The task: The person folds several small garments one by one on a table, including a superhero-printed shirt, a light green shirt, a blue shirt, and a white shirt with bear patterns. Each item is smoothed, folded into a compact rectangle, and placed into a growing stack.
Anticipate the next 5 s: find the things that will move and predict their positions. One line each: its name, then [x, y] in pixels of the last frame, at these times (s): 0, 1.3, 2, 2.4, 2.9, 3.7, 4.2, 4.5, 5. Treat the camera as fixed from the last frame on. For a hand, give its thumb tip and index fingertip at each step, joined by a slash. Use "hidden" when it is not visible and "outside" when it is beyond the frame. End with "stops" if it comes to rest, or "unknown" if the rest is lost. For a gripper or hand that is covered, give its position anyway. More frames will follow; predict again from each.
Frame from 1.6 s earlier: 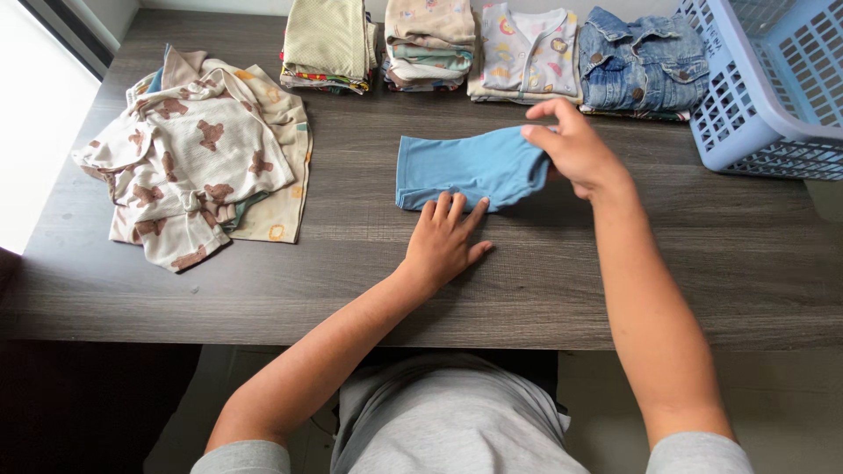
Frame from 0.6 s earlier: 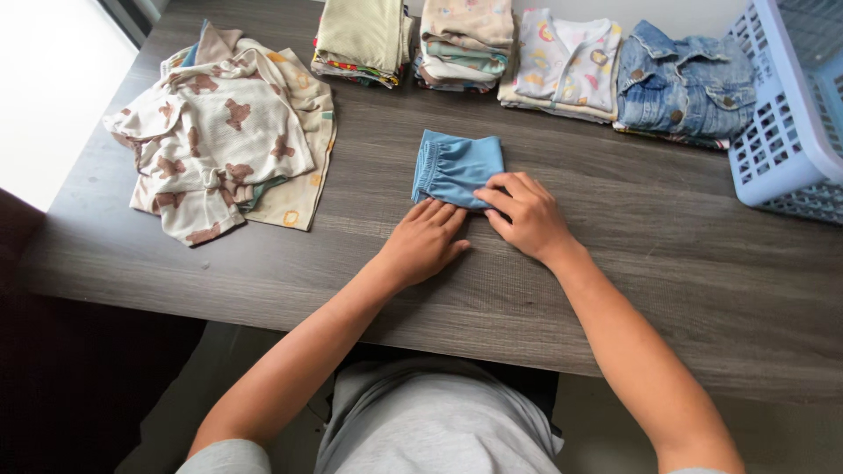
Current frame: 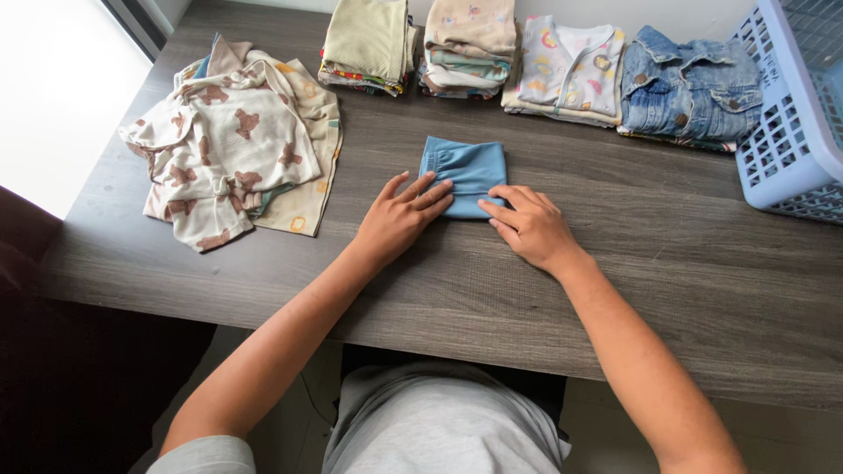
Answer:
small blue pants: [465, 176] [487, 202] [467, 208] [396, 102] [371, 25] [372, 15] [379, 27] [358, 15] [358, 15]
white bear-print shirt: [221, 150] [221, 150] [221, 150] [221, 150] [221, 150] [221, 150] [221, 150] [221, 150] [212, 131]
left hand: [427, 216]/[448, 196] [467, 202]/[464, 148] [472, 188]/[460, 178] [365, 53]/[380, 70] outside/[339, 16] [369, 24]/outside [371, 38]/[365, 9] [302, 62]/[296, 25] [183, 180]/[187, 161]
right hand: [492, 225]/[480, 206] [520, 209]/[518, 203] [481, 182]/[479, 168] [450, 115]/[442, 100] [398, 24]/outside [376, 44]/[381, 7] [385, 46]/[395, 16] [333, 50]/[324, 29] [212, 188]/[216, 177]

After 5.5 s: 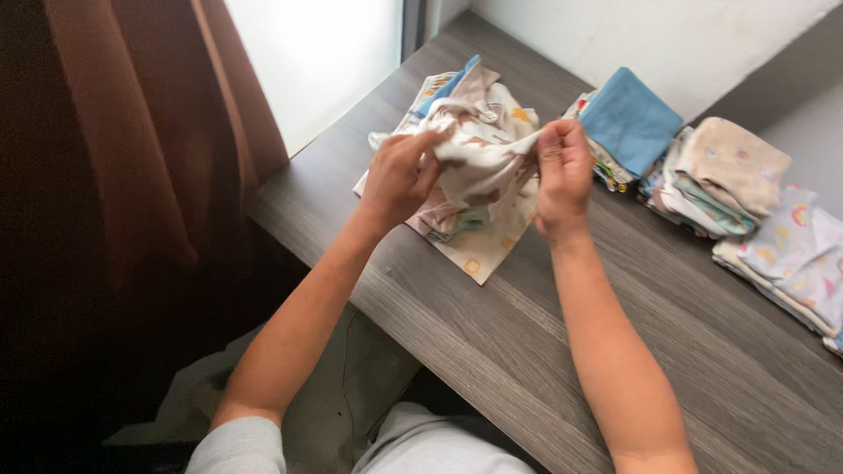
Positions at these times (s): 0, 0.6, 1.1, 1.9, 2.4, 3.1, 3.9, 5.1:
white bear-print shirt: [477, 161] [684, 326] [769, 323] [819, 397] outside [677, 342] [679, 337] [689, 358]
left hand: [440, 156]/[446, 137] [700, 303]/[727, 259] [705, 269]/[702, 249] [737, 397]/[789, 325] [724, 391]/[738, 374] [578, 322]/[588, 305] [607, 313]/[610, 305] [700, 355]/[721, 320]
right hand: [549, 130]/[544, 138] [840, 279]/[836, 275] outside outside outside [792, 390]/[773, 381] [740, 380]/[746, 381] [721, 372]/[722, 361]

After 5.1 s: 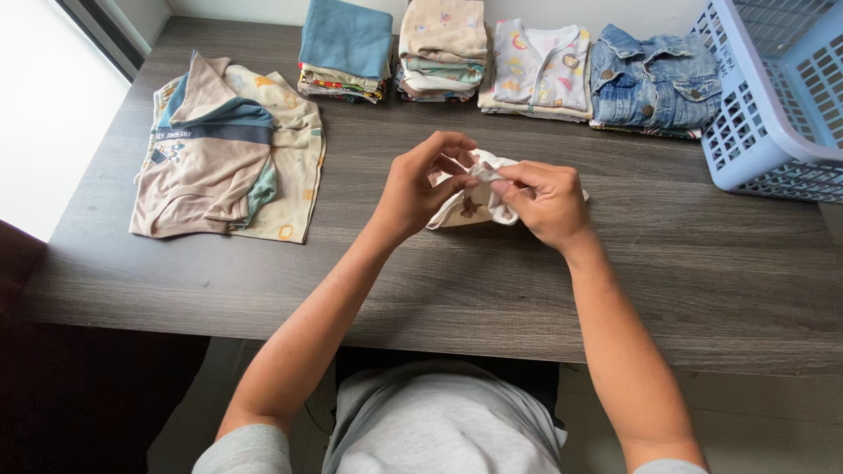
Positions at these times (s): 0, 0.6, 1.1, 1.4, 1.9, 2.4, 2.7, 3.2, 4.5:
white bear-print shirt: [481, 191] [493, 197] [497, 169] [514, 131] [540, 172] [505, 161] [504, 138] [504, 137] [498, 77]
left hand: [474, 182]/[467, 146] [497, 187]/[487, 174] [436, 130]/[442, 126] [408, 86]/[404, 81] [435, 89]/[435, 90] [423, 76]/[422, 49] [416, 22]/[420, 21] [440, 77]/[434, 63] [350, 15]/[372, 10]
right hand: [494, 185]/[494, 177] [506, 177]/[504, 168] [537, 173]/[538, 155] [605, 92]/[596, 98] [615, 77]/[599, 93] [580, 113]/[579, 113] [603, 53]/[602, 69] [582, 70]/[592, 60] [598, 45]/[605, 42]

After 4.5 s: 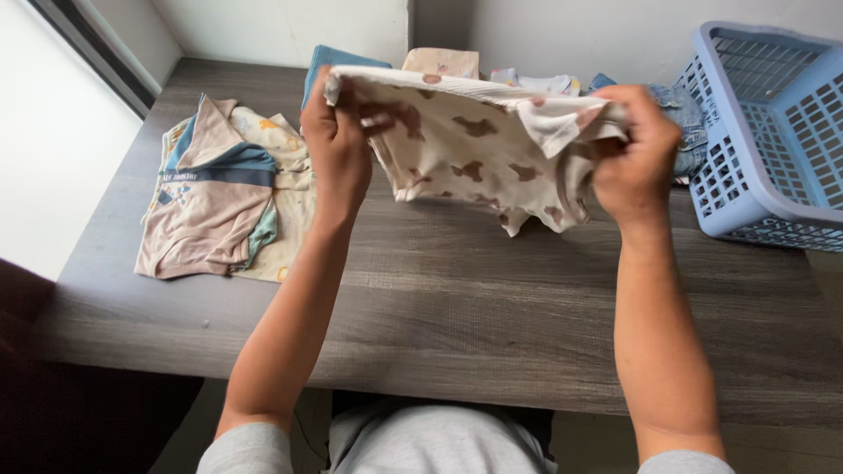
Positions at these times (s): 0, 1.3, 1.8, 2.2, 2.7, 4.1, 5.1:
white bear-print shirt: [481, 145] [473, 162] [472, 249] [471, 249] [471, 249] [465, 248] [469, 255]
left hand: [341, 81]/[362, 77] [365, 176]/[382, 158] [368, 301]/[401, 287] [424, 262]/[430, 228] [424, 238]/[421, 216] [420, 158]/[406, 130] [432, 224]/[416, 181]
right hand: [582, 111]/[588, 109] [558, 185]/[564, 171] [572, 310]/[549, 293] [526, 277]/[518, 257] [521, 242]/[520, 231] [479, 221]/[485, 191] [518, 233]/[526, 206]

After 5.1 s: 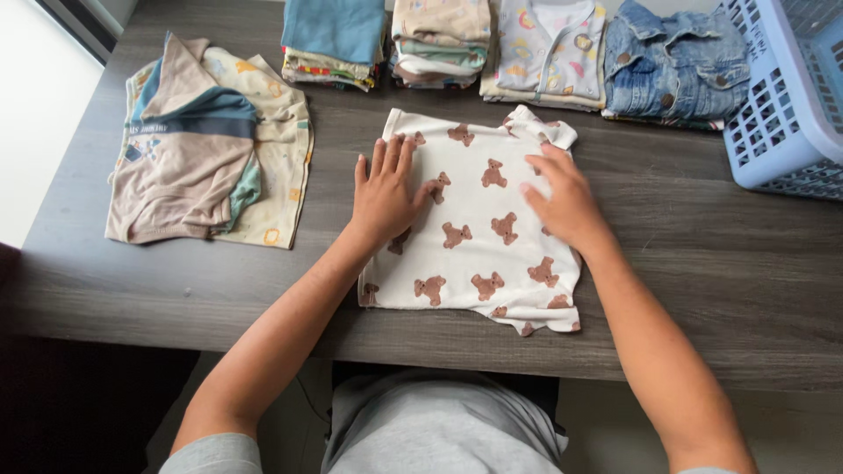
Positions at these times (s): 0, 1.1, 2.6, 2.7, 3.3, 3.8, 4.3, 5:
white bear-print shirt: [472, 217] [488, 205] [469, 219] [472, 218] [472, 218] [479, 216] [490, 214] [488, 216]
left hand: [428, 185]/[407, 136] [508, 116]/[518, 99] [425, 174]/[412, 139] [420, 183]/[409, 148] [412, 252]/[416, 235] [518, 309]/[522, 295] [513, 263]/[508, 261] [515, 298]/[536, 298]
right hand: [521, 189]/[529, 159] [550, 125]/[563, 109] [510, 193]/[521, 160] [511, 210]/[517, 180] [547, 282]/[544, 264] [566, 291]/[563, 287] [570, 307]/[573, 299] [576, 317]/[575, 310]

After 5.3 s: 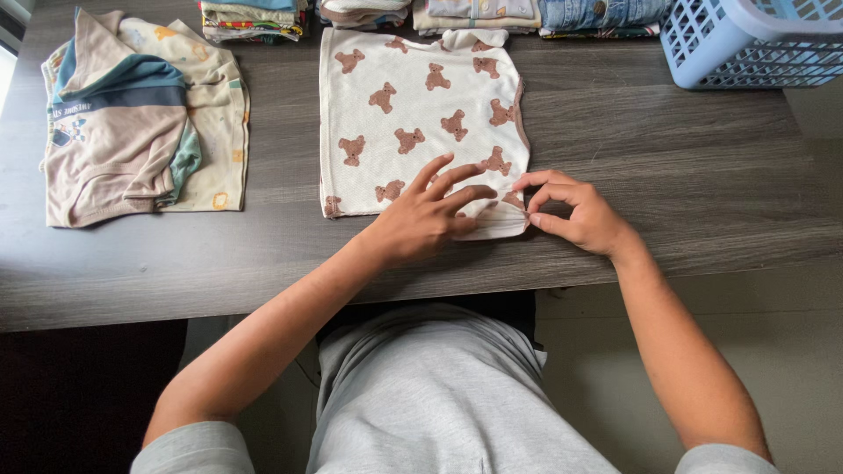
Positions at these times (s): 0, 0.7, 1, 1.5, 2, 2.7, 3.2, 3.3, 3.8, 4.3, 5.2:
left hand: [458, 228]/[475, 225] [392, 185]/[379, 141] [378, 218]/[372, 182] [348, 220]/[344, 210] [347, 137]/[324, 107] [341, 162]/[318, 109] [338, 167]/[311, 111] [339, 167]/[311, 110] [341, 173]/[315, 111] [391, 174]/[371, 133] [406, 161]/[393, 117]
right hand: [532, 222]/[533, 219] [462, 189]/[473, 143] [487, 229]/[488, 198] [515, 236]/[514, 228] [514, 113]/[518, 95] [511, 170]/[517, 146] [513, 176]/[513, 152] [513, 177]/[513, 152] [511, 182]/[511, 157] [462, 169]/[470, 134] [496, 172]/[499, 137]

